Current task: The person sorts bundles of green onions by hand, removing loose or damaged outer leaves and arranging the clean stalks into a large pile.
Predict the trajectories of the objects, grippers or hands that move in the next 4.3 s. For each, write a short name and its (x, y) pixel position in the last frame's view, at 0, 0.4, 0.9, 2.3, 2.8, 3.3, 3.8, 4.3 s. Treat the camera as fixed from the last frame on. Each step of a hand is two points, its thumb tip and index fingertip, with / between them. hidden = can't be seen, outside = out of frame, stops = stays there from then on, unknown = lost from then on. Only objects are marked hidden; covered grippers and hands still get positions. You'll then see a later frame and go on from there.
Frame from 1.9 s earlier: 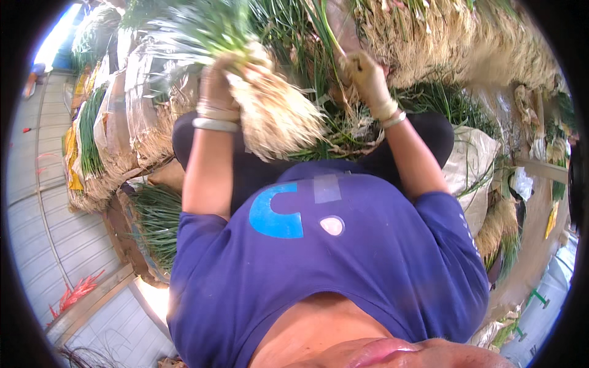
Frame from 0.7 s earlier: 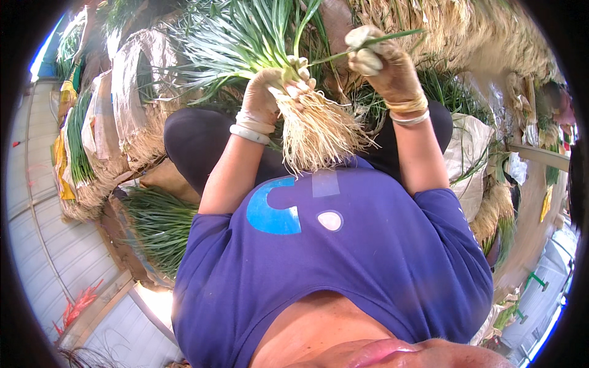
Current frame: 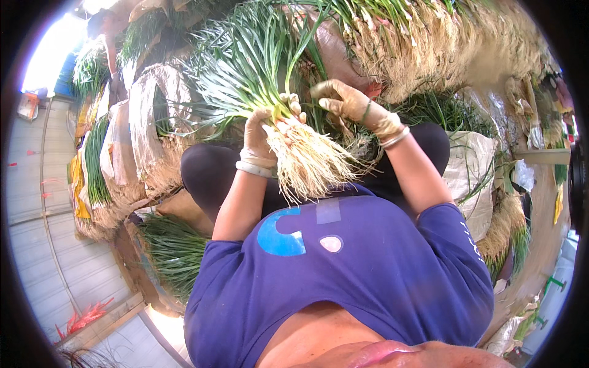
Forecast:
large bunch of green onions: (270, 97) (258, 97) (226, 113) (267, 104) (264, 102) (252, 110) (265, 102) (248, 110)
left hand: (268, 111)/(288, 98) (254, 111)/(276, 98) (211, 137)/(238, 110) (278, 124)/(293, 111) (281, 120)/(300, 125) (269, 126)/(288, 110) (298, 134)/(312, 130) (280, 131)/(299, 132)
right hand: (318, 106)/(312, 102) (335, 107)/(335, 104) (315, 149)/(315, 148) (312, 45)/(315, 43) (274, 92)/(278, 87) (409, 54)/(404, 58) (252, 55)/(267, 46) (286, 28)/(278, 34)

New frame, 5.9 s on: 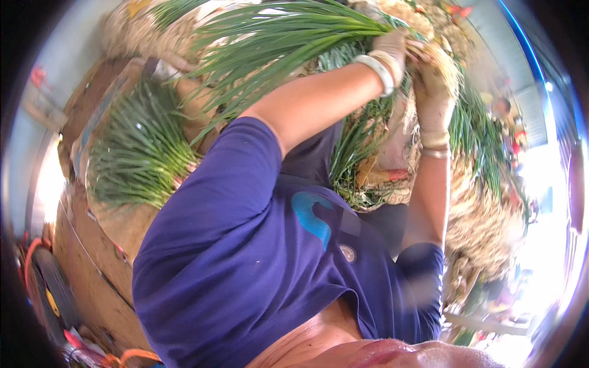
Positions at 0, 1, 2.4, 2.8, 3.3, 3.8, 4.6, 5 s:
large bunch of green onions: (327, 32) hidden (133, 163) (128, 166) stops
left hand: (404, 29)/(411, 36) (97, 53)/(109, 44) (157, 171)/(136, 172) (171, 170)/(155, 161) (135, 148)/(128, 144) (133, 139)/(127, 141) (118, 136)/(120, 138) (111, 139)/(112, 138)
right hand: (419, 79)/(419, 66) (363, 140)/(362, 143) (301, 181)/(306, 184) (264, 148)/(268, 152) (253, 146)/(258, 150) (251, 146)/(257, 150) (238, 141)/(243, 144) (194, 133)/(198, 135)

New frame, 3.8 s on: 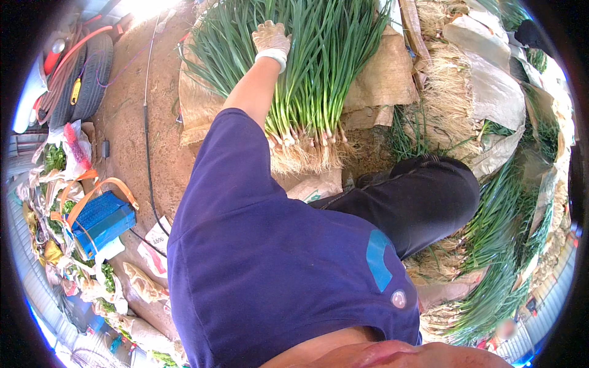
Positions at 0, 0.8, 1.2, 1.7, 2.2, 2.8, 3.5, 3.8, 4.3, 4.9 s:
left hand: (289, 35)/(280, 29) (273, 13)/(274, 15) (262, 13)/(264, 13) (368, 83)/(366, 75) unknown
right hand: (383, 181)/(382, 182) (381, 168)/(381, 168) (361, 131)/(360, 128) (366, 132)/(366, 130) (368, 136)/(369, 135) (392, 198)/(392, 200) (393, 218)/(397, 221) (417, 264)/(417, 257) (454, 268)/(452, 271) (457, 277)/(455, 265)

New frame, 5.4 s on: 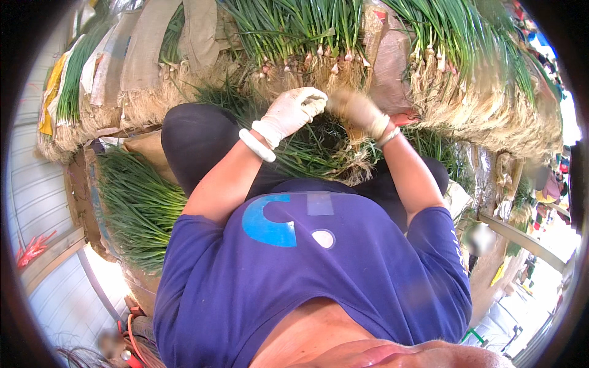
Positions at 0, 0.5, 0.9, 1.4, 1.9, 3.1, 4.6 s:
small bunch of green onions: (317, 76) (320, 71) (317, 76) (302, 76) (285, 83) (282, 77) (289, 84)
left hand: (323, 105)/(326, 101) (316, 83)/(323, 86) (318, 101)/(317, 107) (313, 91)/(317, 97) (307, 92)/(308, 89) (303, 78)/(303, 76) (309, 95)/(310, 103)
right hand: (329, 105)/(329, 97) (314, 109)/(323, 102) (312, 77)/(321, 82) (319, 96)/(324, 100) (319, 85)/(327, 85) (336, 132)/(338, 130) (313, 89)/(319, 85)

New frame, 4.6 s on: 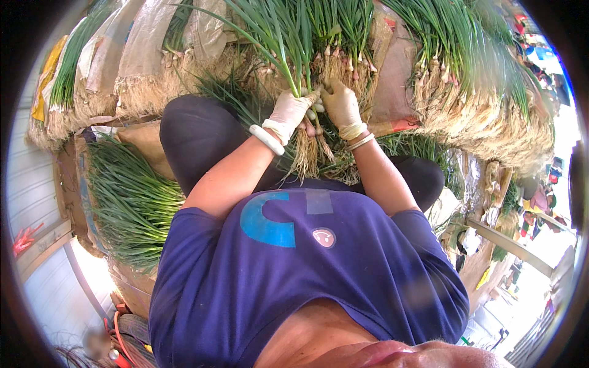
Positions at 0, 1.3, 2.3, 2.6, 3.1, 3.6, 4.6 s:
small bunch of green onions: (298, 83) (279, 74) (299, 83) (303, 86) (294, 75) (300, 77) (304, 85)
left hand: (318, 95)/(317, 103) (306, 77)/(304, 80) (318, 95)/(317, 104) (322, 97)/(321, 103) (310, 80)/(318, 81) (318, 86)/(321, 90) (322, 100)/(319, 102)
right hand: (320, 89)/(326, 86) (323, 48)/(332, 53) (319, 83)/(324, 80) (342, 88)/(342, 83) (332, 55)/(344, 55) (330, 124)/(337, 122) (312, 71)/(316, 74)

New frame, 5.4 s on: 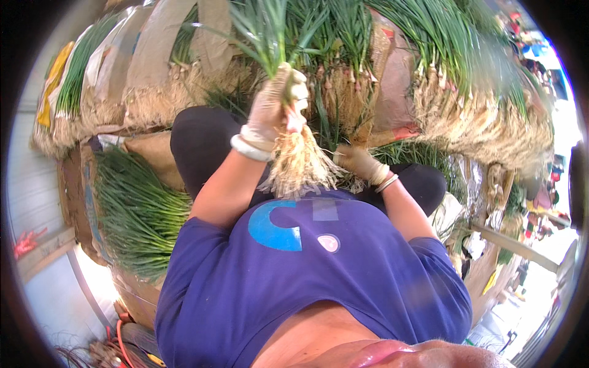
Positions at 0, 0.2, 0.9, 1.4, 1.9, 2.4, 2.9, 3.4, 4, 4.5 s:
small bunch of green onions: (279, 81) (254, 76) (305, 94) (304, 96) (300, 89) (288, 84) (313, 93) (311, 93) (301, 85) (309, 92)
left hand: (282, 66)/(295, 78) (247, 56)/(264, 68) (328, 102)/(325, 102) (321, 106)/(326, 108) (325, 102)/(320, 104) (313, 94)/(315, 88) (333, 110)/(330, 119) (334, 104)/(329, 110) (323, 98)/(322, 96) (332, 103)/(332, 104)
right hand: (338, 160)/(336, 157) (346, 156)/(345, 152) (337, 105)/(332, 106) (336, 84)/(325, 86) (322, 129)/(327, 122) (344, 73)/(350, 70) (334, 95)/(338, 98) (336, 88)/(339, 91) (352, 81)/(356, 77) (338, 101)/(339, 108)

